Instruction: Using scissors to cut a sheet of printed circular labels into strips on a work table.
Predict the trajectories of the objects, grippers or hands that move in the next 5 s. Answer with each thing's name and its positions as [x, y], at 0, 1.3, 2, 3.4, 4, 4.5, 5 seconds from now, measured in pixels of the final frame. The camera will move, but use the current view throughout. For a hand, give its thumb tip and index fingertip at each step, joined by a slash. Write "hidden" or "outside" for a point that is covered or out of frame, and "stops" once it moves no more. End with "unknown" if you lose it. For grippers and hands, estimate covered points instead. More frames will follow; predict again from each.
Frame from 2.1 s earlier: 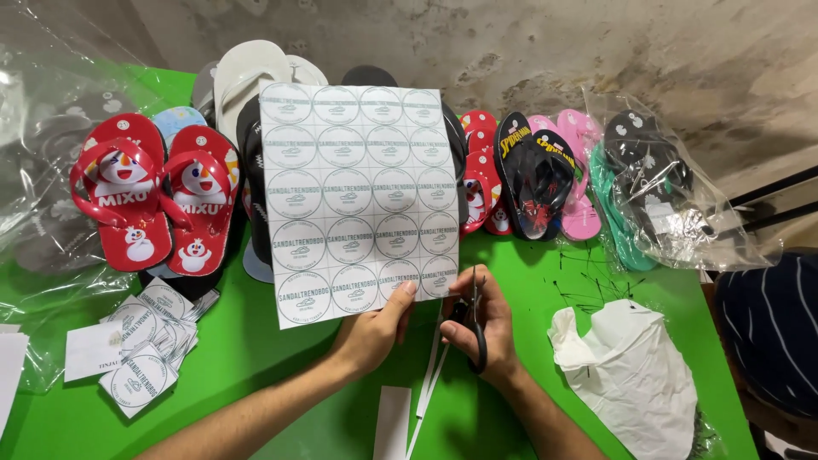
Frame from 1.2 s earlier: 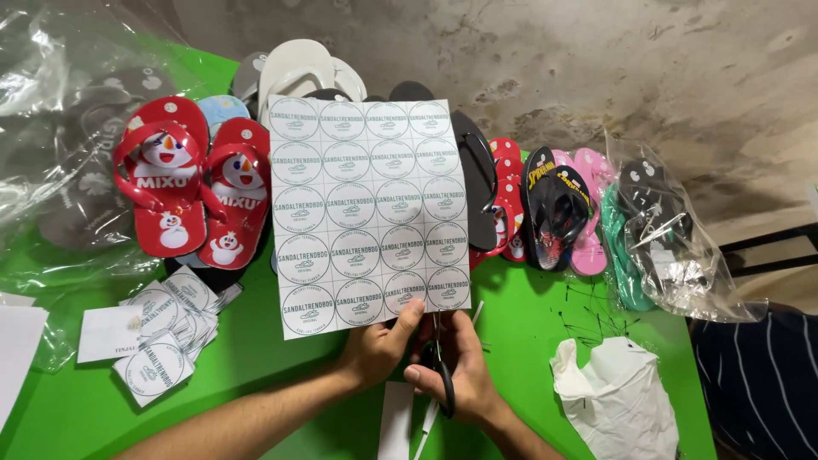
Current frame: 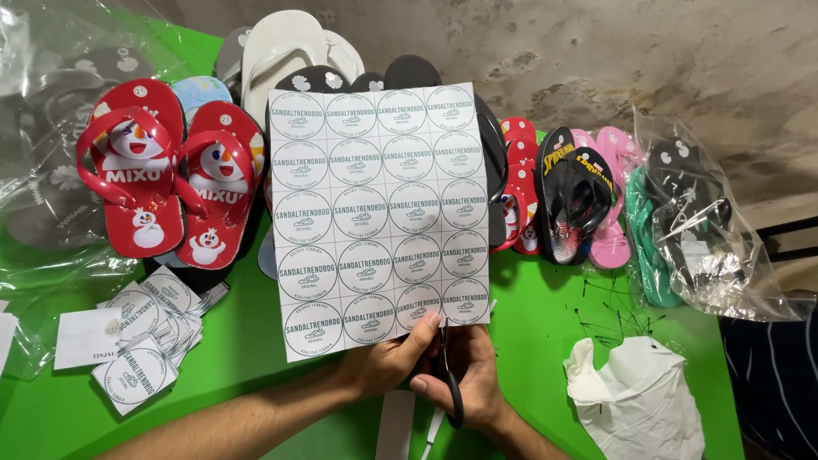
left hand: [437, 319]/[428, 354] [435, 315]/[456, 297] [437, 317]/[432, 343] [439, 318]/[462, 301] [439, 315]/[458, 320] [441, 317]/[463, 313] [440, 319]/[456, 329]

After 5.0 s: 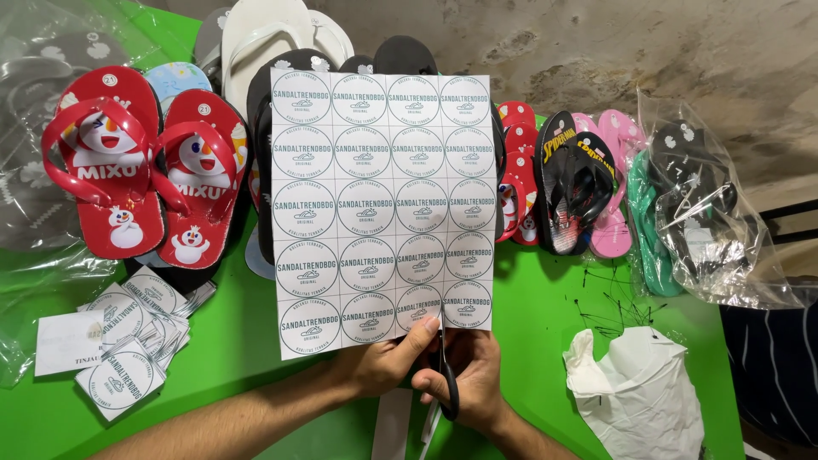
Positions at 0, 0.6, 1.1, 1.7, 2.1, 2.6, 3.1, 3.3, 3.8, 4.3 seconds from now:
sheet of printed circular labels: [386, 210] [395, 210] [394, 211] [397, 211] stops
left hand: [434, 318]/[452, 328] [432, 319]/[452, 303] [433, 320]/[454, 309] [431, 321]/[450, 320] [433, 319]/[451, 313] [432, 319]/[449, 320] [436, 323]/[455, 308] [435, 324]/[457, 302] [435, 325]/[462, 311] [438, 325]/[458, 341]

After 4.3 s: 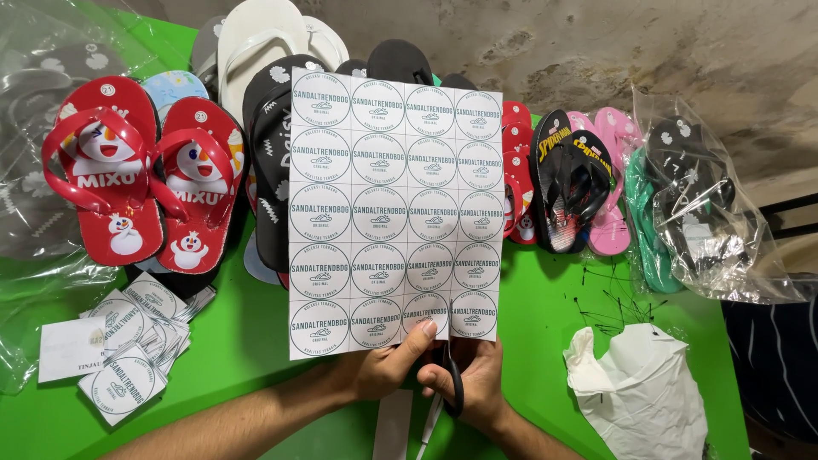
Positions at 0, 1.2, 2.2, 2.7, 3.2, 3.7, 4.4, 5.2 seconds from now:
left hand: [434, 324]/[456, 340] [434, 326]/[447, 353] [442, 329]/[429, 382] [442, 329]/[430, 382] [440, 329]/[431, 380] [445, 331]/[430, 384] stops

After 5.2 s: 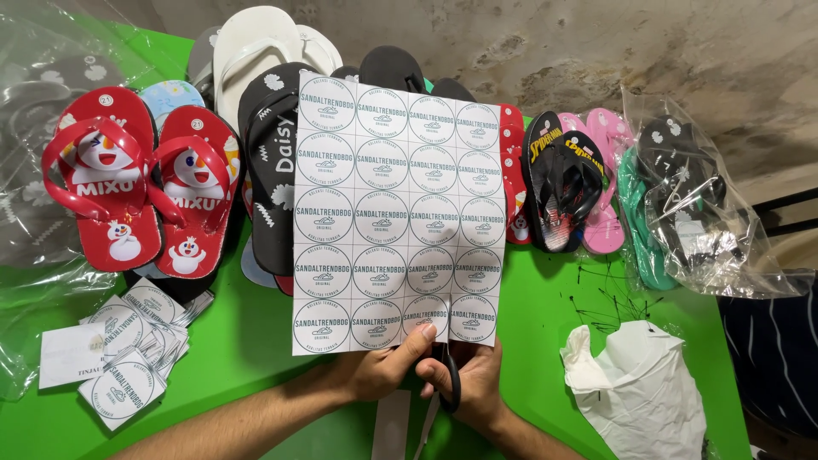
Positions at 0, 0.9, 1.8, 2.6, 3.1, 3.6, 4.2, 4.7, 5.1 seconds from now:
sheet of printed circular labels: [400, 217] [400, 217] [398, 216] [381, 211] [384, 214] [396, 219] [419, 198] [420, 203] [421, 205]
black-handled scissors: [449, 356] [449, 356] [448, 355] [433, 376] [481, 386] [477, 366] [468, 367] [450, 378] [435, 371]
left hand: [441, 328]/[429, 386] [438, 331]/[428, 385] [439, 330]/[435, 382] [402, 318]/[420, 295] [400, 321]/[385, 355] [391, 328]/[414, 323] [414, 314]/[426, 290] [401, 308]/[398, 340] [404, 311]/[398, 338]
right hand: [419, 366]/[432, 330] [420, 366]/[431, 333] [420, 365]/[433, 335] [403, 388]/[426, 362] [452, 384]/[484, 352] [453, 372]/[467, 318] [438, 375]/[453, 295] [417, 392]/[412, 336] [406, 391]/[423, 328]

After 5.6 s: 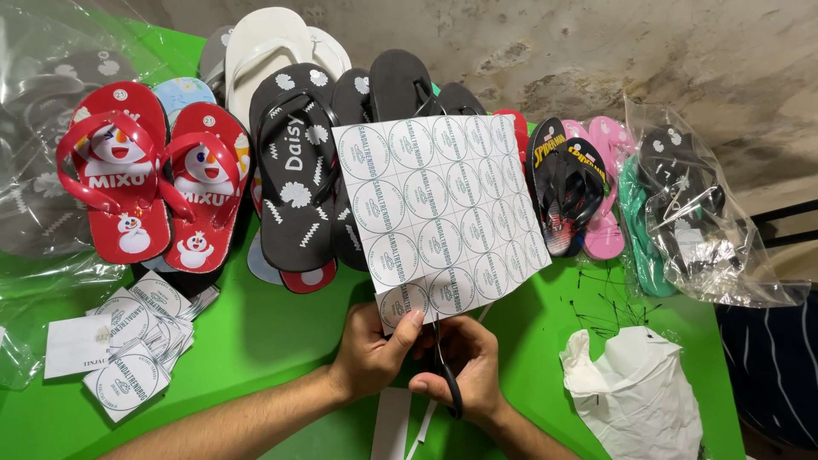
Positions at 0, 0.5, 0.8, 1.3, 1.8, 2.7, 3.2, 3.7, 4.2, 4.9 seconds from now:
left hand: [420, 316]/[416, 342] [421, 316]/[417, 342] [422, 316]/[417, 343] [421, 317]/[417, 342] [421, 316]/[418, 339] [421, 315]/[435, 317] [420, 316]/[434, 321] [423, 318]/[432, 326] [424, 319]/[429, 332] [425, 322]/[419, 342]

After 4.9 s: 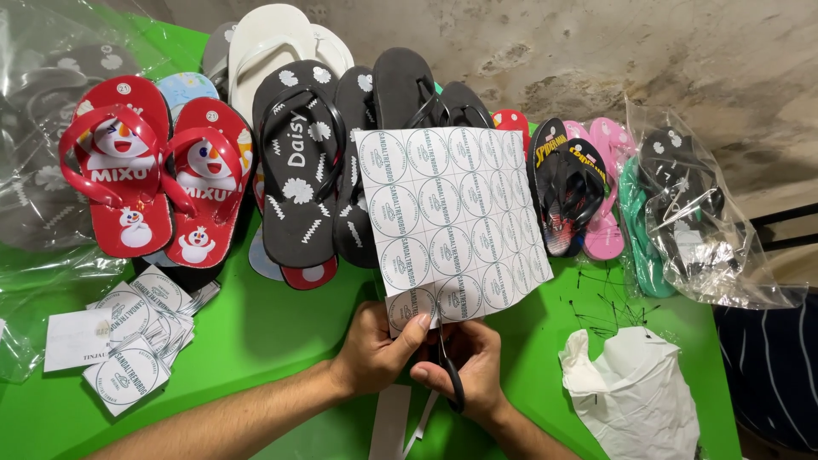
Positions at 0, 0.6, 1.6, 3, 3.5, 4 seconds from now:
left hand: [426, 320]/[419, 340] [426, 319]/[434, 327] [425, 319]/[424, 337] [397, 296]/[382, 329] stops
right hand: [417, 369]/[426, 330] [416, 369]/[429, 337] [414, 371]/[432, 350] [411, 368]/[430, 350] [412, 365]/[433, 357] [410, 365]/[430, 358]

